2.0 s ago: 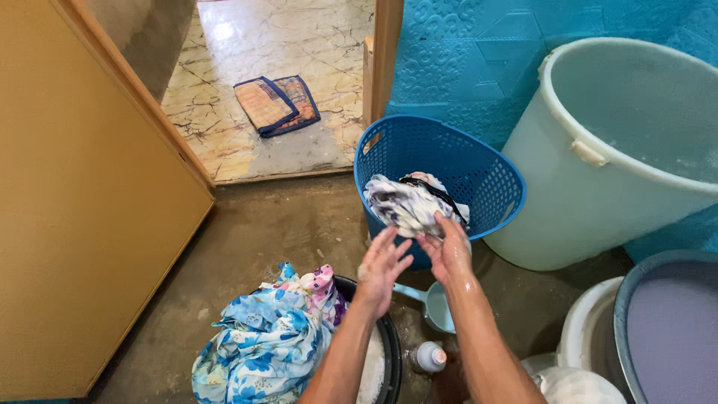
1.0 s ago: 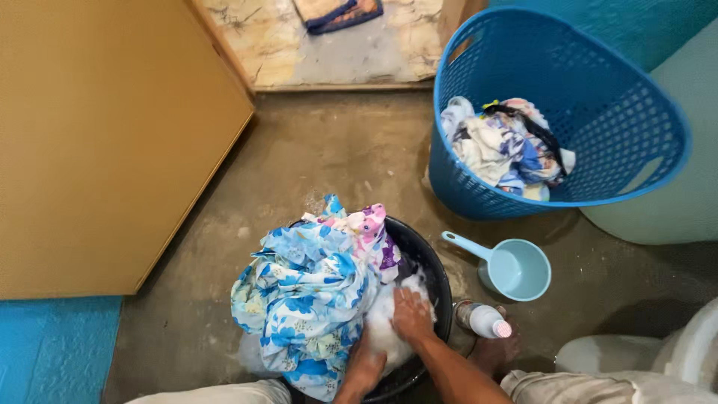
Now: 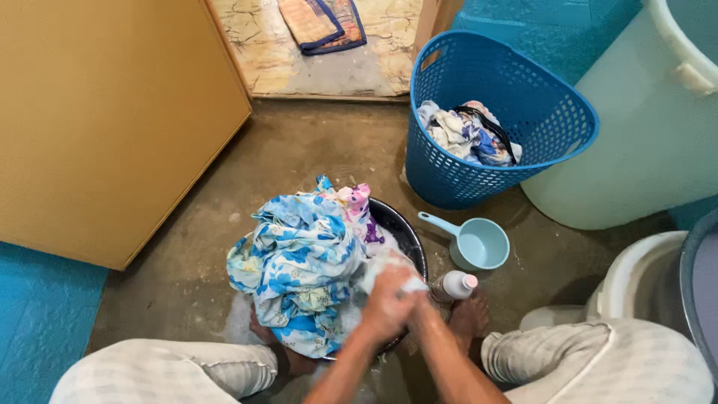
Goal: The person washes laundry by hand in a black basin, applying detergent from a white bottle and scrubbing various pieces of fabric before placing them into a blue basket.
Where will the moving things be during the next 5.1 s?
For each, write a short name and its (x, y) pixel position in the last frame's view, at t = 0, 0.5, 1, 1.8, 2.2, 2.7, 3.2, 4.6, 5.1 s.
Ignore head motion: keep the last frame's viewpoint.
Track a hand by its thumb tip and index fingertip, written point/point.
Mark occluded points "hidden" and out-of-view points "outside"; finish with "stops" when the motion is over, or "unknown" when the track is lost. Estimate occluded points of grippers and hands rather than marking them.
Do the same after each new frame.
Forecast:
pale blue cloth: (387, 273) (374, 274) (397, 263) (380, 284) (404, 259) (368, 284) (400, 259) (392, 267) (381, 266)
left hand: (419, 292)/(412, 270) (361, 255)/(365, 252) (372, 283)/(371, 273) (369, 245)/(368, 254) (367, 267)/(370, 252) (333, 254)/(328, 266) (386, 287)/(380, 268) (415, 279)/(412, 262) (349, 261)/(368, 255)
right hand: (402, 262)/(388, 254) (373, 287)/(383, 243) (451, 214)/(431, 209) (377, 290)/(374, 257) (468, 214)/(449, 205) (392, 240)/(381, 242) (431, 234)/(416, 212) (418, 244)/(400, 243) (413, 221)/(399, 237)

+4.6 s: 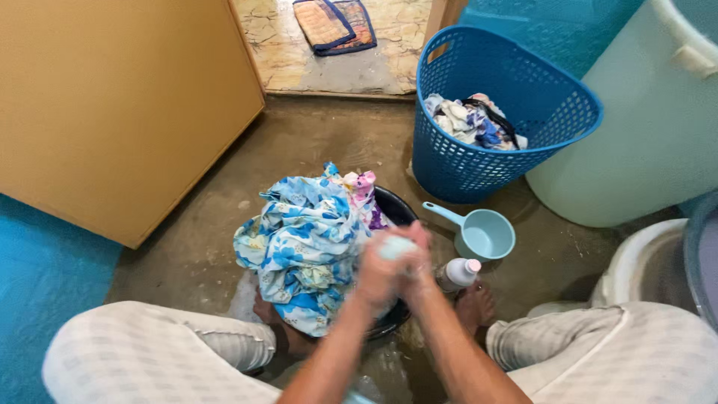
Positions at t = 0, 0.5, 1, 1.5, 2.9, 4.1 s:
pale blue cloth: (393, 249) (383, 250) (406, 260) (377, 273) (402, 238) (410, 229)
left hand: (413, 256)/(411, 241) (353, 247)/(371, 243) (425, 283)/(416, 250) (367, 240)/(363, 250) (382, 272)/(380, 262) (406, 281)/(403, 266)
right hand: (419, 231)/(402, 230) (413, 205)/(400, 220) (419, 230)/(402, 232) (370, 265)/(381, 226) (441, 202)/(429, 191) (434, 194)/(416, 194)

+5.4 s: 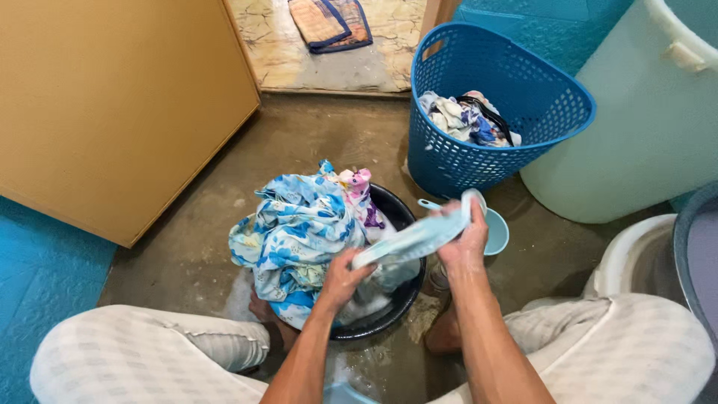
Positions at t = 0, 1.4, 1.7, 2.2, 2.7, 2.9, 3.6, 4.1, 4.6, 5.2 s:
pale blue cloth: (412, 241) (395, 270) (363, 260) (413, 234) (371, 253) (370, 256) (403, 240) (376, 260) (400, 237) (367, 261)
left hand: (379, 266)/(378, 256) (397, 248)/(386, 245) (346, 231)/(352, 236) (369, 269)/(371, 260) (364, 247)/(358, 242) (346, 248)/(340, 246) (375, 259)/(376, 249) (357, 236)/(347, 245) (380, 271)/(377, 262) (355, 235)/(346, 234)
right hand: (473, 197)/(454, 204) (395, 235)/(381, 241) (363, 235)/(366, 223) (467, 184)/(443, 183) (385, 236)/(370, 235) (374, 235)/(378, 224) (465, 186)/(446, 188) (389, 228)/(380, 231) (435, 209)/(419, 196) (374, 236)/(368, 237)

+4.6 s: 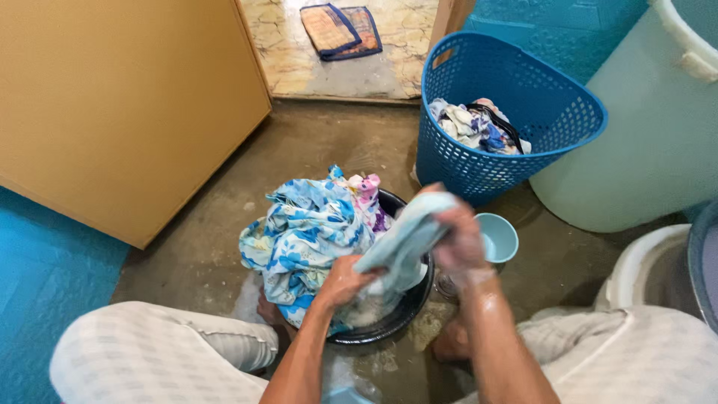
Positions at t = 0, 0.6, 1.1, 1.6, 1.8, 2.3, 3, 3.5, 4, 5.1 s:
pale blue cloth: (404, 241) (369, 265) (394, 235) (402, 270) (372, 269) (400, 233) (373, 268) (408, 246) (372, 262) (372, 270)
left hand: (383, 275)/(379, 266) (359, 238)/(349, 238) (400, 272)/(396, 262) (419, 259)/(405, 253) (355, 243)/(347, 250) (382, 266)/(380, 258) (346, 236)/(348, 251) (382, 260)/(382, 249) (353, 236)/(345, 243) (355, 237)/(352, 244)
right hand: (440, 214)/(424, 201) (376, 239)/(371, 241) (408, 204)/(396, 205) (403, 243)/(391, 246) (385, 234)/(376, 236) (425, 212)/(412, 193) (385, 229)/(383, 223) (479, 197)/(454, 207) (388, 231)/(374, 233) (392, 238)/(382, 241)

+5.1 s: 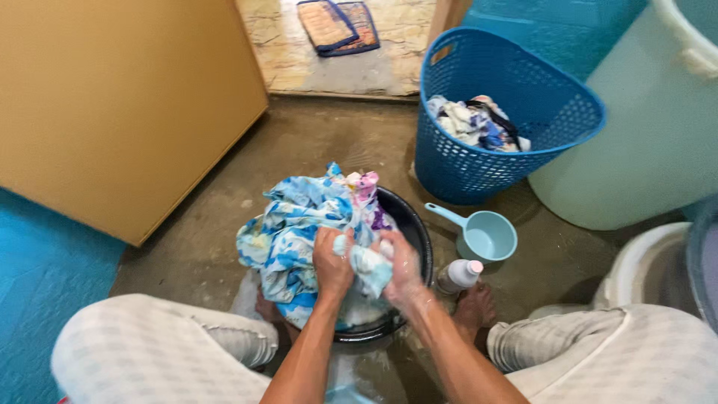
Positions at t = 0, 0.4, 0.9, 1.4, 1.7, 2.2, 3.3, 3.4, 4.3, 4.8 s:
pale blue cloth: (369, 266) (377, 247) (369, 245) (362, 239) (369, 241) (381, 247) (397, 250) (389, 254) (366, 230) (395, 261)
left hand: (351, 232)/(349, 240) (354, 235)/(356, 230) (376, 242)/(368, 238) (302, 220)/(320, 215) (305, 220)/(315, 216) (347, 252)/(351, 236) (396, 259)/(394, 241) (407, 262)/(397, 246) (393, 258)/(384, 237) (414, 263)/(403, 257)
right hand: (388, 233)/(379, 236) (405, 214)/(399, 218) (378, 241)/(365, 240) (406, 221)/(403, 222) (422, 200)/(412, 207) (408, 235)/(409, 222) (418, 231)/(402, 232) (406, 241)/(387, 237) (382, 216)/(370, 208) (379, 257)/(386, 255)

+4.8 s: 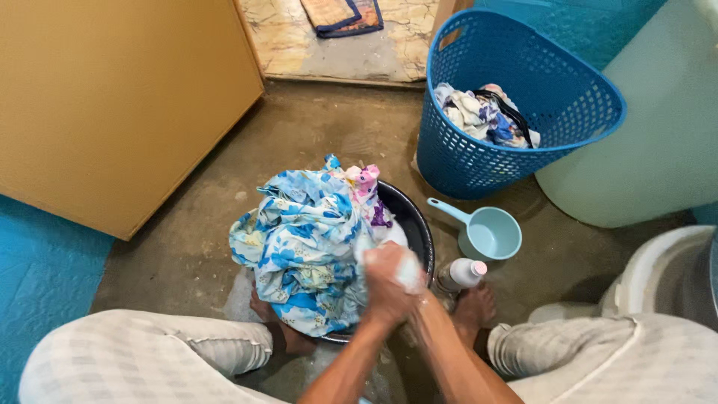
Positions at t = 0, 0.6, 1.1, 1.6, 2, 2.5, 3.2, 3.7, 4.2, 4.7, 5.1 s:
pale blue cloth: (398, 267) (410, 242) (377, 269) (380, 259) (396, 264) (368, 267) (378, 254) (380, 245) (396, 261) (370, 273) (369, 294)
left hand: (420, 273)/(408, 267) (383, 273)/(379, 268) (367, 248)/(356, 254) (374, 262)/(367, 257) (432, 270)/(423, 266) (362, 226)/(361, 243) (388, 248)/(382, 240) (376, 257)/(366, 243) (398, 243)/(392, 245) (376, 307)/(373, 282) (372, 314)/(358, 280)
right hand: (381, 260)/(388, 259) (439, 210)/(431, 211) (390, 242)/(383, 246) (392, 236)/(377, 218) (407, 233)/(394, 242) (366, 272)/(358, 253) (397, 247)/(381, 240) (385, 238)/(387, 239) (400, 239)/(396, 254) (380, 286)/(382, 257) (367, 295)/(372, 293)

